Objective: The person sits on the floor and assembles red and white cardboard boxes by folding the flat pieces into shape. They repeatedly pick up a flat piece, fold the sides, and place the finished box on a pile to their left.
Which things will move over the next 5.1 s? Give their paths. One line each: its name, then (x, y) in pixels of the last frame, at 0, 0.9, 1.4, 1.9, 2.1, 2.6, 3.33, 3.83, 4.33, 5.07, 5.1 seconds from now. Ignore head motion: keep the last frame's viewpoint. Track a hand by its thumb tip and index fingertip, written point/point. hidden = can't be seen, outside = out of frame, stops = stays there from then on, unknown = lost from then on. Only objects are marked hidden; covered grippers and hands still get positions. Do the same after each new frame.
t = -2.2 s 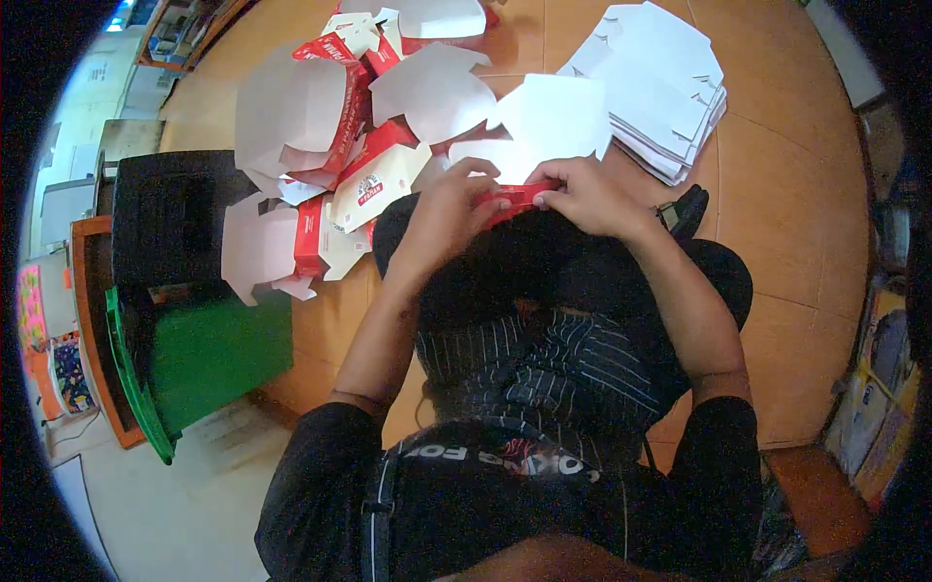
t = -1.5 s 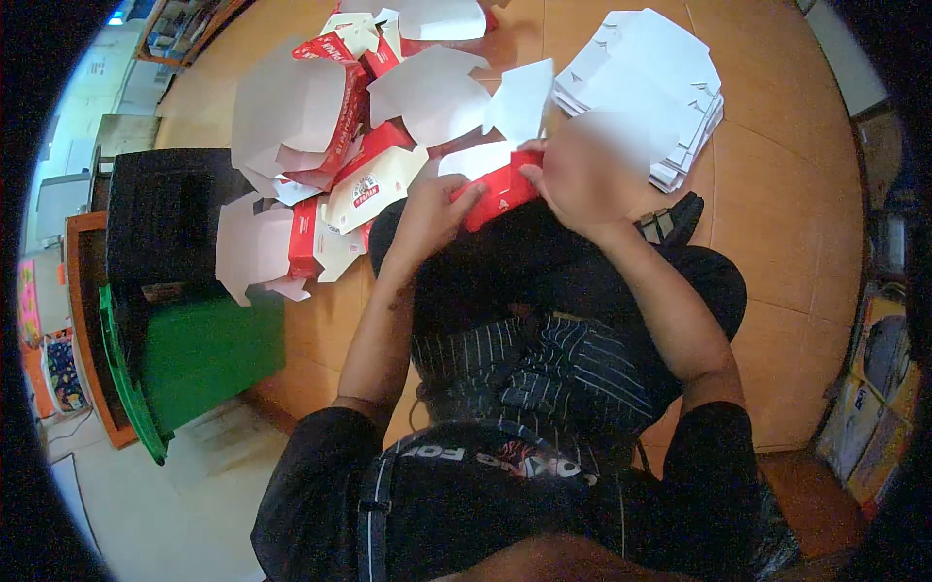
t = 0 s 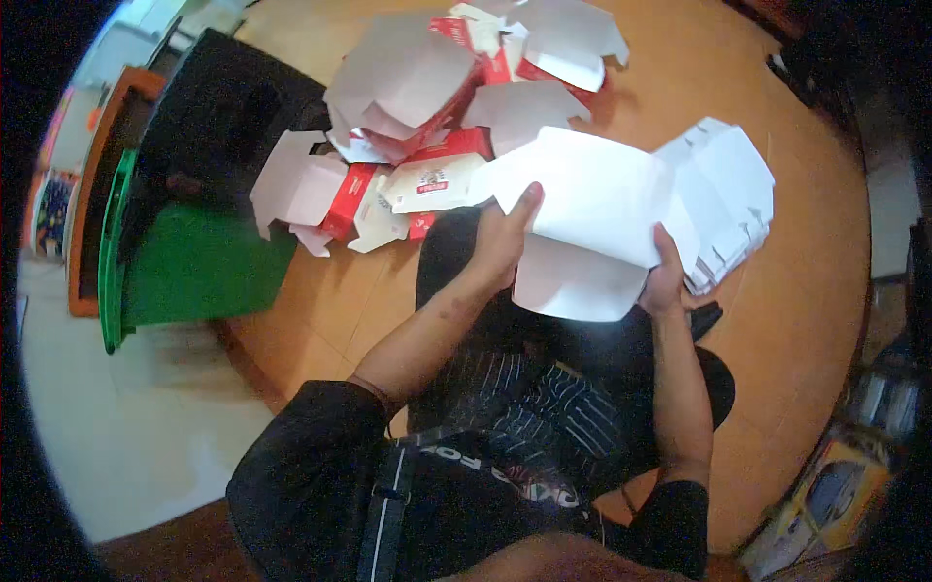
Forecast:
red and white cardboard box: (582, 226) (302, 174) stops
red and white cardboard box: (717, 196) (712, 185) (709, 187) (726, 155) (628, 117) (600, 225) (595, 219) (598, 228) (604, 217) stops
left hand: (530, 183)/(528, 184) (421, 233)/(411, 211) (453, 244)/(454, 220) (454, 244)/(450, 218) (468, 233)/(448, 202) (604, 211)/(603, 225) (595, 203)/(588, 210) (609, 218)/(600, 223) (564, 204)/(569, 184) (603, 231)/(596, 221) (604, 231)/(596, 222)
right hand: (660, 226)/(637, 211) (646, 186)/(656, 159) (644, 181)/(650, 159) (694, 150)/(697, 135) (665, 190)/(659, 173) (665, 211)/(664, 202) (661, 210)/(659, 210) (636, 218)/(646, 215) (646, 213)/(646, 220) (626, 229)/(631, 233) (626, 229)/(632, 233)

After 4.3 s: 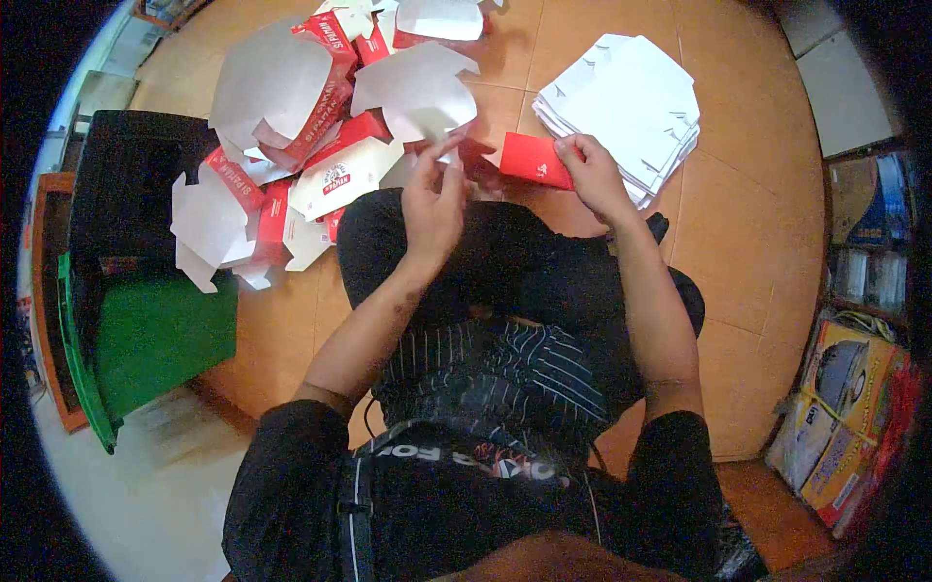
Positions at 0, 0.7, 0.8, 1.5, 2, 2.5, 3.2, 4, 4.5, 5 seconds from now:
red and white cardboard box: (510, 160) (509, 155) (508, 156) (497, 132) (511, 140) (511, 178) (523, 163) (473, 167) (479, 177) (480, 159)
left hand: (460, 159)/(462, 137) (514, 174)/(505, 166) (515, 173)/(506, 167) (401, 124)/(427, 137) (429, 135)/(428, 109) (473, 199)/(466, 190) (494, 220)/(493, 208) (466, 190)/(451, 198) (476, 198)/(463, 203) (502, 207)/(495, 181)
right hand: (558, 143)/(561, 151) (538, 166)/(546, 168) (539, 166)/(547, 168) (569, 143)/(613, 89) (537, 188)/(529, 176) (506, 211)/(515, 219) (511, 219)/(519, 212) (505, 180)/(501, 155) (506, 174)/(513, 165) (510, 170)/(519, 148)

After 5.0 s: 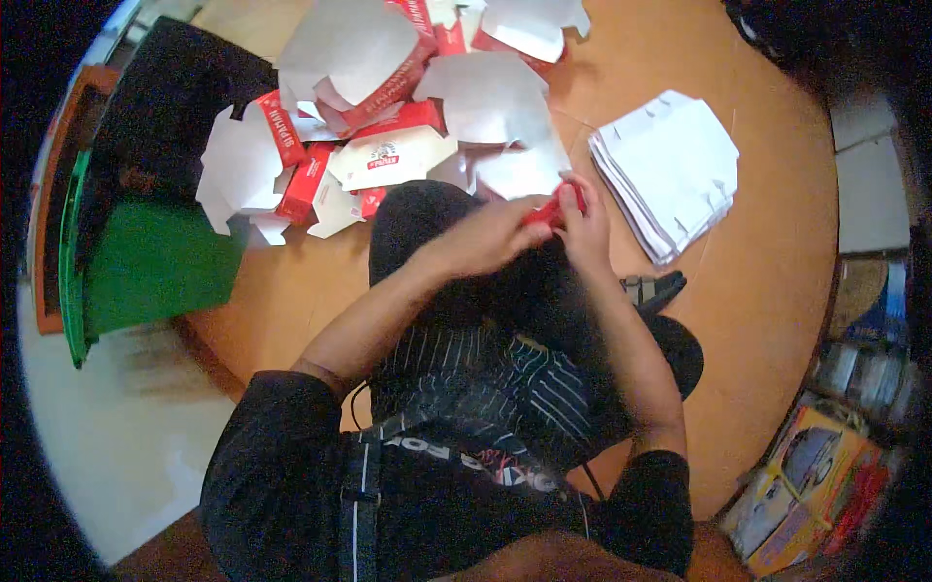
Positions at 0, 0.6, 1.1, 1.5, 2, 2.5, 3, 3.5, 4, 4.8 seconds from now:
red and white cardboard box: (527, 178) (550, 204) (540, 196) (285, 197) (275, 294) stops
red and white cardboard box: (668, 166) (668, 166) (668, 166) (668, 166) (670, 148) (673, 149) (523, 91) (544, 184) (508, 201) (533, 203)
left hand: (544, 229)/(542, 203) (499, 162)/(495, 138) (493, 164)/(500, 158) (231, 215)/(260, 209) (373, 263)/(388, 293) (372, 264)/(388, 297) (509, 241)/(520, 187) (538, 182)/(533, 189) (554, 201)/(552, 205) (554, 165)/(559, 155)
right hand: (555, 195)/(568, 177) (629, 197)/(610, 182) (635, 194)/(601, 174) (605, 174)/(612, 155) (596, 152)/(602, 128) (618, 135)/(623, 131) (603, 203)/(588, 189) (604, 174)/(605, 173) (576, 197)/(580, 195) (586, 204)/(593, 198)

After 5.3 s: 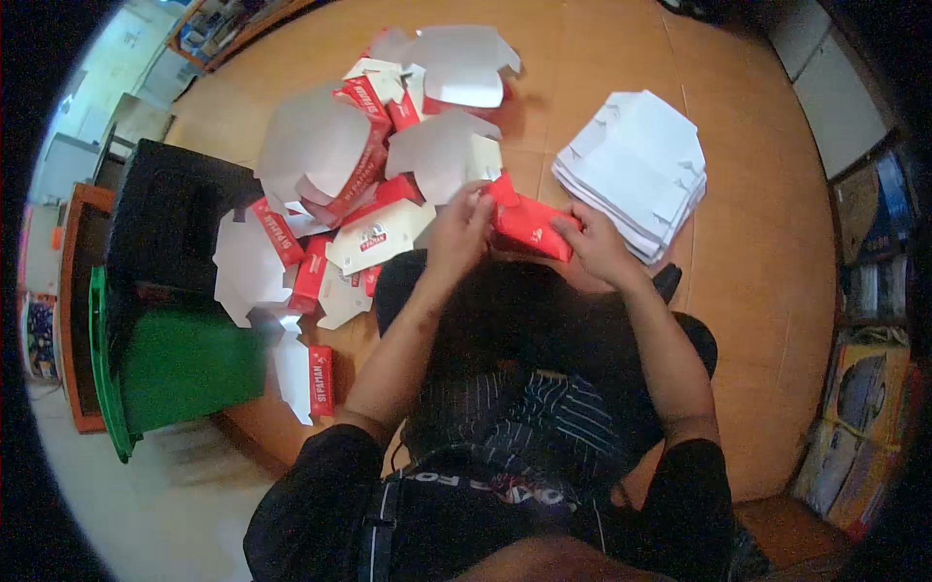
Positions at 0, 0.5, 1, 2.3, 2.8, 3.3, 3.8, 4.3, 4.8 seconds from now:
red and white cardboard box: (517, 215) (524, 234) (513, 243) (514, 237) (515, 208) (501, 193) (537, 245) (539, 240) (535, 254)
left hand: (490, 202)/(489, 188) (510, 217)/(501, 217) (507, 237)/(487, 235) (514, 242)/(517, 234) (466, 207)/(471, 217) (397, 194)/(404, 186) (474, 229)/(476, 230) (493, 240)/(484, 226) (498, 248)/(492, 238)
right hand: (557, 223)/(559, 225) (546, 233)/(546, 235) (541, 239)/(546, 242) (540, 240)/(545, 239) (571, 212)/(588, 175) (567, 233)/(567, 217) (543, 263)/(547, 265) (532, 263)/(537, 264) (536, 268)/(541, 271)

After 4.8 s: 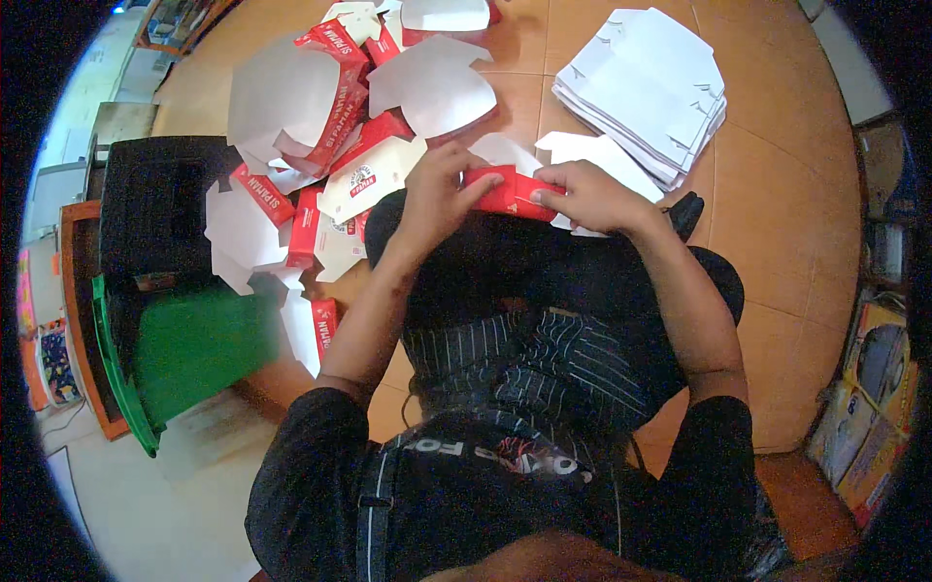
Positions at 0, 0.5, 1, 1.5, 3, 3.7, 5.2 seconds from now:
red and white cardboard box: (532, 182) (535, 177) (533, 160) (513, 164) (518, 178) (520, 149) (306, 227)
left hand: (492, 178)/(484, 167) (506, 189)/(501, 178) (520, 192)/(506, 194) (507, 168)/(488, 180) (436, 158)/(454, 134) (415, 135)/(454, 142) (369, 247)/(366, 244)
right hand: (537, 197)/(545, 200) (540, 196)/(542, 191) (554, 176)/(554, 166) (533, 157)/(538, 148) (601, 120)/(566, 112) (606, 149)/(580, 140) (599, 119)/(604, 95)

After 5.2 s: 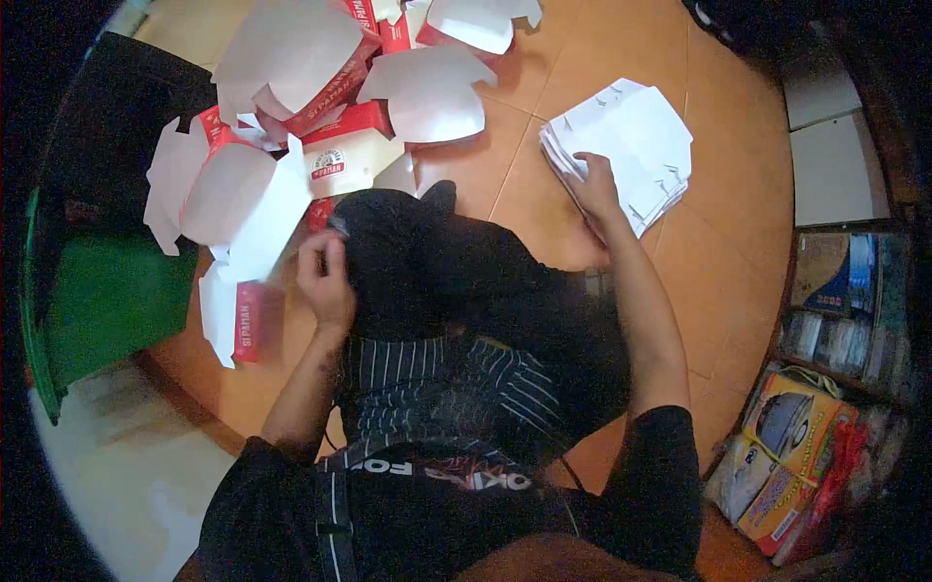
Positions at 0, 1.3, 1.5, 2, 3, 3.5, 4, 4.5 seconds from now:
red and white cardboard box: (623, 145) (488, 201) (522, 198) (506, 206) (504, 196) (496, 208) (507, 211) (530, 180)
left hand: (323, 243)/(318, 238) (499, 239)/(497, 214) (516, 208)/(506, 212) (527, 209)/(521, 218) (483, 179)/(483, 156) (507, 211)/(498, 205) (515, 223)/(512, 218) (463, 172)/(468, 183)
right hand: (564, 172)/(575, 152) (581, 210)/(575, 206) (597, 176)/(594, 167) (544, 203)/(543, 197) (549, 197)/(545, 205) (532, 219)/(532, 219) (533, 221)/(533, 220) (607, 195)/(621, 146)

